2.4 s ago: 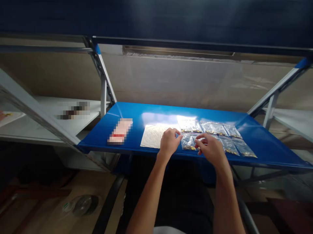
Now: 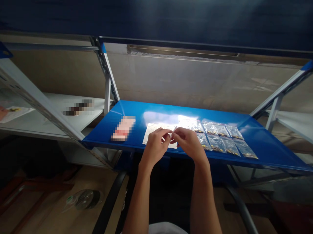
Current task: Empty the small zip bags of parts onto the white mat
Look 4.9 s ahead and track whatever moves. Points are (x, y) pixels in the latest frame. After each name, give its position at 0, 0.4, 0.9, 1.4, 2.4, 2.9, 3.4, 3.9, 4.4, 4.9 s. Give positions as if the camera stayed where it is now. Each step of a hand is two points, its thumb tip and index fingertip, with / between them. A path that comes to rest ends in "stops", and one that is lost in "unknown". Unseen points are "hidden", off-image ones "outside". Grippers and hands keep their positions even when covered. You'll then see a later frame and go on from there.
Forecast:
small clear zip bag: (172, 135) (172, 140) (168, 136) (167, 132) (157, 122) (155, 122) (159, 118) (160, 116) (157, 114) (156, 118)
left hand: (169, 135)/(174, 132) (172, 135)/(174, 138) (162, 134)/(169, 135) (164, 130)/(165, 127) (155, 129)/(154, 119) (155, 129)/(154, 122) (155, 129)/(153, 122) (155, 119)/(153, 116) (154, 111)/(154, 105) (155, 120)/(157, 119)
right hand: (172, 134)/(172, 138) (173, 136)/(172, 140) (169, 134)/(169, 139) (174, 129)/(173, 128) (161, 118)/(158, 118) (157, 121)/(156, 118) (161, 117)/(163, 117) (163, 118)/(169, 114) (160, 118)/(160, 111) (157, 120)/(157, 120)

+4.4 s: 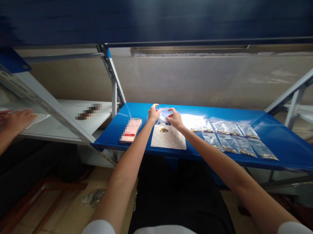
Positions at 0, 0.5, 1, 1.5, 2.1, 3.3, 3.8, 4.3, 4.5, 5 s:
small clear zip bag: (212, 140) (212, 140) (212, 140) (211, 144) (199, 139) (193, 140) (183, 136) (177, 138) (175, 137) (178, 122)
left hand: (160, 112)/(160, 105) (162, 121)/(163, 120) (184, 127)/(190, 126) (203, 138)/(204, 140) (202, 139)/(198, 142) (182, 137)/(190, 138) (176, 130)/(179, 126) (170, 131)/(168, 134) (168, 131)/(166, 134) (165, 121)/(165, 118)
right hand: (167, 119)/(167, 112) (164, 121)/(164, 121) (209, 134)/(211, 133) (207, 150)/(209, 148) (195, 138)/(196, 142) (193, 137)/(196, 146) (185, 129)/(182, 131) (180, 132)/(179, 135) (179, 135)/(179, 136) (183, 124)/(184, 124)

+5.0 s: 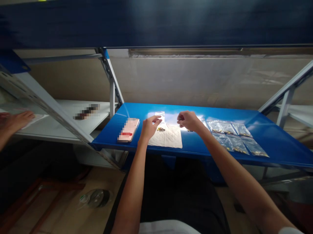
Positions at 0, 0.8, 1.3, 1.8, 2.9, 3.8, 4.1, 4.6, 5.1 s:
small clear zip bag: (174, 122) (166, 122) (169, 119) (173, 115) (164, 118) stops
small clear zip bag: (191, 123) (191, 123) (191, 123) (191, 123) (191, 123) (191, 123) (191, 126) (201, 133) (195, 135)
left hand: (161, 121)/(162, 118) (163, 126)/(165, 121) (163, 123)/(166, 120) (171, 117)/(171, 112) (162, 121)/(164, 117) (163, 117)/(163, 115) (185, 123)/(183, 121) (199, 135)/(197, 136) (198, 138)/(201, 143)
right hand: (178, 123)/(179, 124) (169, 124)/(169, 123) (175, 121)/(174, 120) (176, 120)/(181, 116) (166, 120)/(166, 119) (186, 124)/(183, 121) (192, 135)/(190, 133) (199, 132)/(197, 136) (195, 134)/(192, 138)

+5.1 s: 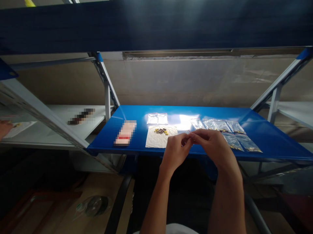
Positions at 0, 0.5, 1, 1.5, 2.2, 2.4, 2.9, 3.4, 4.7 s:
small clear zip bag: (189, 136) (184, 140) (180, 143) (178, 138) (176, 126) (173, 125) (167, 125) (167, 124) (167, 120)
left hand: (195, 138)/(197, 142) (183, 139)/(182, 143) (177, 141)/(184, 140) (174, 134)/(177, 130) (168, 122)/(170, 117) (170, 125)/(173, 119) (167, 126)/(172, 123) (166, 125)/(171, 123) (159, 115)/(163, 112)
right hand: (191, 134)/(189, 138) (188, 138)/(186, 142) (185, 137)/(186, 144) (183, 133)/(179, 133) (181, 124)/(184, 125) (179, 123)/(180, 125) (172, 126)/(175, 126) (174, 124)/(175, 124) (173, 120)/(171, 116)

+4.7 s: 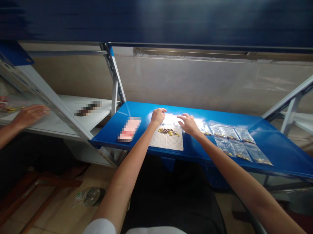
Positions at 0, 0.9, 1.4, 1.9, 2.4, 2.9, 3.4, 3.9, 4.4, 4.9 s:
small clear zip bag: (204, 128) (200, 124) (202, 137) (200, 139) (193, 134) (188, 130) (188, 133) (188, 136) (182, 136) (170, 135)
left hand: (165, 114)/(168, 111) (191, 123)/(194, 119) (197, 131)/(198, 131) (203, 138)/(200, 143) (201, 141)/(198, 142) (191, 139)/(190, 143) (188, 140)/(188, 143) (180, 137)/(181, 141) (173, 137)/(182, 137) (164, 132)/(168, 131)
right hand: (179, 121)/(177, 117) (199, 129)/(198, 126) (201, 139)/(198, 137) (197, 135)/(197, 136) (195, 135)/(193, 133) (191, 135)/(190, 134) (188, 136)/(188, 138) (189, 134)/(187, 136) (181, 135)/(180, 140) (175, 131)/(173, 129)

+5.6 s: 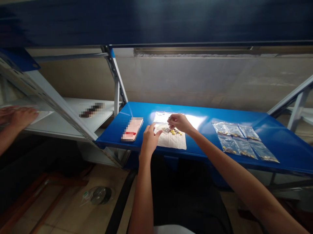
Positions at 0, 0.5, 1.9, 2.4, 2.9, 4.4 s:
small clear zip bag: (165, 125) (165, 127) (167, 126) (168, 125) (168, 124) (159, 116)
left hand: (160, 131)/(158, 124) (164, 134)/(162, 124) (164, 131)/(163, 125) (166, 129)/(164, 122) (168, 126)/(163, 119) (157, 114)/(157, 109)
right hand: (167, 121)/(170, 124) (167, 122)/(166, 126) (170, 122)/(169, 122) (171, 119)/(173, 121) (174, 124)/(177, 121) (161, 117)/(161, 116)

